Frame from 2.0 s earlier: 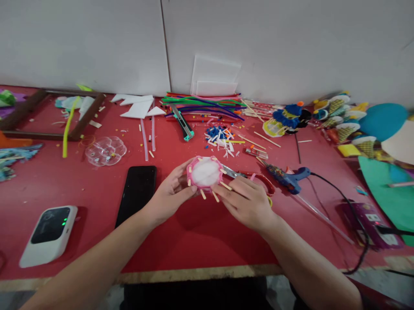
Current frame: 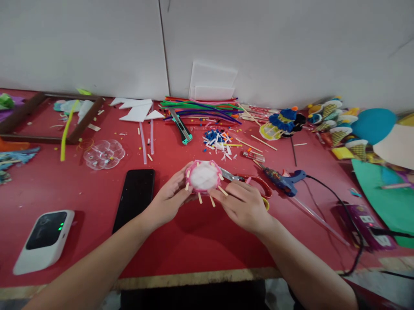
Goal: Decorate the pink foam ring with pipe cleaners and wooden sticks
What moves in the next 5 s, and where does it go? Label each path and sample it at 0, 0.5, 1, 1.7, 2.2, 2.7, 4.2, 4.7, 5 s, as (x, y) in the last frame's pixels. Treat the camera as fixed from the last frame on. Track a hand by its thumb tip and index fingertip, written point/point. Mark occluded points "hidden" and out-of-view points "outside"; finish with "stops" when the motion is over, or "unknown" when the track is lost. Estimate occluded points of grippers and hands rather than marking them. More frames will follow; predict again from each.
pink foam ring with wooden sticks: (204, 177) (205, 177) (204, 178) (203, 178) (204, 178) (207, 185) (194, 170) (192, 167) (188, 163)
blue hot glue gun: (283, 182) (283, 182) (283, 182) (283, 182) (283, 182) (283, 182) (282, 181) (288, 180) (373, 179)
pink pipe cleaner: (248, 180) (249, 181) (247, 181) (247, 181) (221, 193) (228, 193) (216, 141) (214, 143) (206, 131)
left hand: (194, 185)/(195, 164) (195, 186)/(196, 163) (198, 192)/(197, 164) (198, 190)/(197, 166) (195, 190)/(194, 164) (200, 196)/(201, 170) (191, 182)/(187, 163) (191, 180)/(182, 155) (187, 177)/(176, 153)
right hand: (221, 195)/(210, 194) (222, 194)/(210, 195) (222, 194)/(210, 195) (220, 197)/(209, 197) (230, 199)/(220, 198) (236, 198)/(227, 199) (293, 172)/(282, 168) (297, 183)/(292, 173) (310, 185)/(304, 177)

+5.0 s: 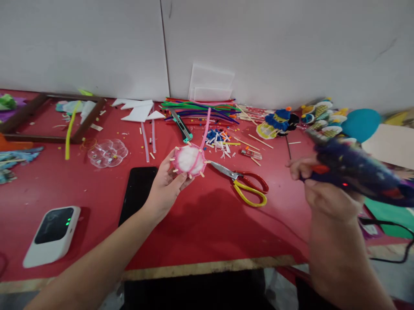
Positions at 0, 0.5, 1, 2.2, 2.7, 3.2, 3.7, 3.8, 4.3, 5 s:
pink foam ring with wooden sticks: (190, 160) (191, 160) (197, 164) stops
blue hot glue gun: (356, 170) (239, 195) (230, 195) (228, 195) (228, 193) (228, 193) (229, 191) (230, 190) (231, 189) (231, 187)
pink pipe cleaner: (206, 129) (217, 123) (231, 131) (222, 130) (215, 131) (216, 131) (214, 132) (215, 131) (212, 131) (209, 132)
left hand: (189, 172)/(178, 151) (193, 173)/(184, 152) (188, 181)/(187, 155) (189, 181)/(186, 155) (190, 182)/(186, 155) (190, 183)/(189, 155) (191, 182)/(187, 156) (191, 182)/(186, 156) (190, 181)/(185, 153) (191, 181)/(182, 153)
right hand: (303, 176)/(297, 169) (237, 197)/(231, 189) (235, 198)/(229, 193) (235, 199)/(232, 195) (236, 199)/(234, 196) (233, 196)/(234, 195) (236, 196)/(235, 194) (237, 196)/(235, 194) (237, 195)/(235, 193) (238, 192)/(236, 191)

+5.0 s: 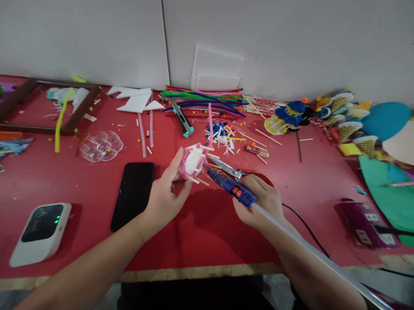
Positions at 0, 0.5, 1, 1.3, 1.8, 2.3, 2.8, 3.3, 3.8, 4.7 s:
blue hot glue gun: (233, 187) (233, 187) (236, 186) (234, 186) (233, 184) (234, 185) (234, 184) (233, 182) (234, 182) (243, 177)
right hand: (241, 194)/(238, 193) (239, 193)/(236, 190) (242, 193)/(238, 187) (241, 194)/(238, 189) (241, 193)/(238, 190) (241, 192)/(239, 189) (241, 192)/(239, 190) (241, 192)/(239, 189) (240, 191)/(239, 189) (245, 185)/(240, 179)

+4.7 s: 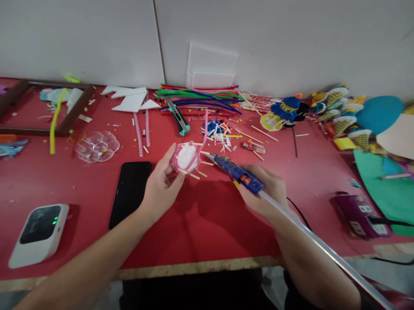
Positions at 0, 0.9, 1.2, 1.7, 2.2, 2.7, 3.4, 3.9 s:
pink foam ring with wooden sticks: (186, 158) (190, 162) (200, 173) (196, 169) (197, 170) (199, 174) (201, 170) (206, 176)
blue hot glue gun: (239, 174) (300, 183) stops
pink pipe cleaner: (206, 130) (218, 140) (222, 168) (225, 176) (219, 176) (216, 190) (217, 187) (256, 168)
left hand: (186, 172)/(174, 146) (186, 171)/(178, 149) (195, 182)/(195, 161) (191, 178)/(192, 159) (191, 177)/(189, 160) (190, 184)/(195, 162) (194, 177)/(192, 172) (197, 180)/(196, 164)
right hand: (240, 182)/(236, 176) (317, 167)/(296, 163) (228, 169)/(216, 154) (233, 177)/(223, 172) (233, 178)/(218, 179) (220, 193)/(209, 195) (221, 196)/(212, 190) (216, 195)/(211, 196)

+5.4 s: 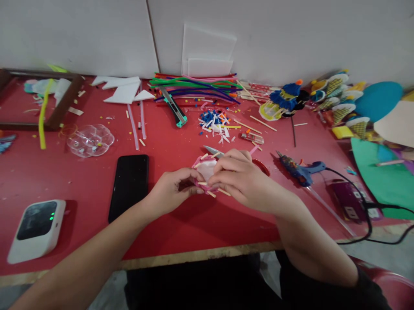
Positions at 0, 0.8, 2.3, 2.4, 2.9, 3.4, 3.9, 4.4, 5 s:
pink foam ring with wooden sticks: (207, 173) (208, 176) (204, 164) (203, 163) (199, 156) (201, 157) (207, 161) (208, 159) (214, 157)
pink pipe cleaner: (252, 152) (249, 148) hidden (265, 153) (209, 170) (209, 170) (209, 172) (209, 172) (217, 172)
left hand: (202, 190)/(202, 187) (202, 192)/(202, 193) (198, 174)/(191, 155) (196, 174)/(190, 154) (192, 169)/(183, 149) (194, 169)/(186, 147) (189, 163)/(188, 150) (174, 152)/(171, 145) (168, 174)/(187, 158)
right hand: (216, 183)/(211, 191) (215, 188)/(212, 197) (212, 183)/(206, 182) (210, 184)/(205, 184) (215, 177)/(217, 164) (220, 173)/(207, 172) (225, 171)/(210, 172) (227, 170)/(211, 171) (234, 173)/(219, 170)

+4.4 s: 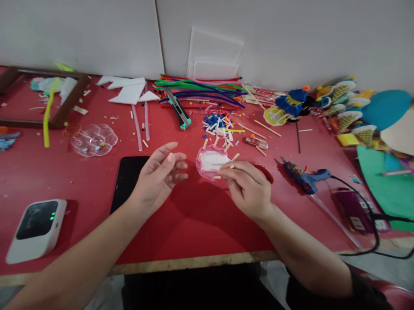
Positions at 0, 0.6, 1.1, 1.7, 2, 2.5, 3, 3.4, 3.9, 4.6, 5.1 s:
pink pipe cleaner: (213, 177) (221, 177) (222, 179) (220, 181) (220, 181) (221, 181) (219, 182) (215, 183) (210, 179) (209, 180) (264, 183)
left hand: (179, 155)/(175, 148) (174, 179)/(192, 162) (190, 172)/(191, 159) (188, 167)/(188, 163) (189, 167)/(181, 159) (186, 165)/(181, 156) (195, 171)/(198, 166) (195, 188)/(202, 166) (205, 187)/(206, 168) (202, 191)/(206, 160) (203, 190)/(202, 156)
right hand: (231, 175)/(215, 176) (239, 179)/(225, 175) (241, 180)/(227, 180) (237, 182)/(224, 182) (239, 181)/(225, 182) (241, 181)/(226, 182) (234, 184)/(223, 184) (231, 185)/(218, 185) (217, 182)/(213, 178) (223, 181)/(211, 185) (213, 186)/(210, 189)

